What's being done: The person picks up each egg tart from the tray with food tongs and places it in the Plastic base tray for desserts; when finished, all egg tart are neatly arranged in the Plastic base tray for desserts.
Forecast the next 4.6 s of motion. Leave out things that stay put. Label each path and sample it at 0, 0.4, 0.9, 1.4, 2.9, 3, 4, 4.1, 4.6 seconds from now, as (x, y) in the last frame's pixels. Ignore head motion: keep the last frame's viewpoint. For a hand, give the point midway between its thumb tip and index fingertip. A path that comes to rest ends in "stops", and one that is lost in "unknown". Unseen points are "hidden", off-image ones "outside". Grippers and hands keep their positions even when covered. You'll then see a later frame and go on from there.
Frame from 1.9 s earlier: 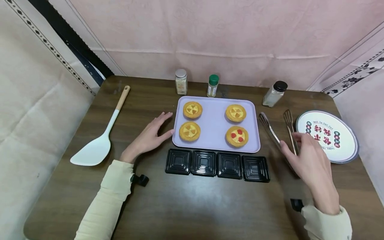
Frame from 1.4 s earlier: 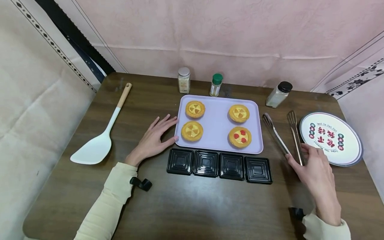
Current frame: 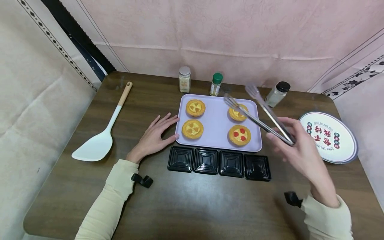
metal food tongs: (264, 118) (229, 114) (220, 118) (219, 119) (216, 162) (217, 161) (264, 128) (262, 128) (261, 129)
egg tart with yellow fruit: (196, 108) (196, 108) (196, 108) (195, 108) (182, 156) stops
right hand: (272, 128) (234, 121) (226, 125) (225, 126) (230, 166) (231, 165) (272, 135) (270, 135) (268, 135)

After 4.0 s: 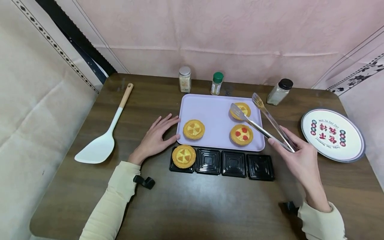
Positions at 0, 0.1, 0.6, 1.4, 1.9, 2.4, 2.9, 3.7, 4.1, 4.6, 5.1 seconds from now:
metal food tongs: (266, 127) (264, 127) (263, 128) (263, 128) (263, 128) (257, 143) (246, 168) (245, 167) (237, 147) (224, 141) (223, 141)
egg tart with yellow fruit: (241, 111) (241, 111) (241, 111) (241, 112) (240, 111) (224, 126) (211, 159) stops
right hand: (275, 134) (273, 135) (271, 134) (270, 134) (270, 134) (271, 150) (261, 173) (259, 171) (249, 154) (234, 146) (233, 147)

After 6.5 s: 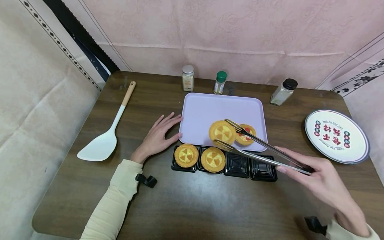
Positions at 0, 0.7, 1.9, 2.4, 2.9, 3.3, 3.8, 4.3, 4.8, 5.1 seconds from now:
metal food tongs: (265, 153) (282, 178) (281, 154) (274, 152) (273, 153) (273, 153) (279, 153) (314, 178) (311, 188) (309, 188)
egg tart with yellow fruit: (223, 133) (240, 161) stops
egg tart with red fruit: (245, 135) (245, 135) (245, 135) (245, 135) (245, 135) (245, 135) (246, 133) (270, 154) (268, 166) (266, 167)
right hand: (279, 160) (297, 184) (292, 163) (286, 161) (285, 161) (285, 161) (291, 162) (327, 184) (324, 196) (323, 197)

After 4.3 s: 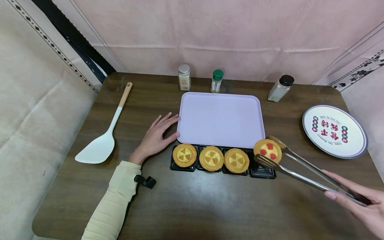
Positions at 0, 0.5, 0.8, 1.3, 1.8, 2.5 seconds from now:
metal food tongs: (312, 175) (309, 184) (308, 184) (311, 168) (302, 134) hidden
egg tart with red fruit: (268, 151) (266, 164) stops
right hand: (325, 180) (323, 192) (322, 193) (327, 174) (312, 145) unknown

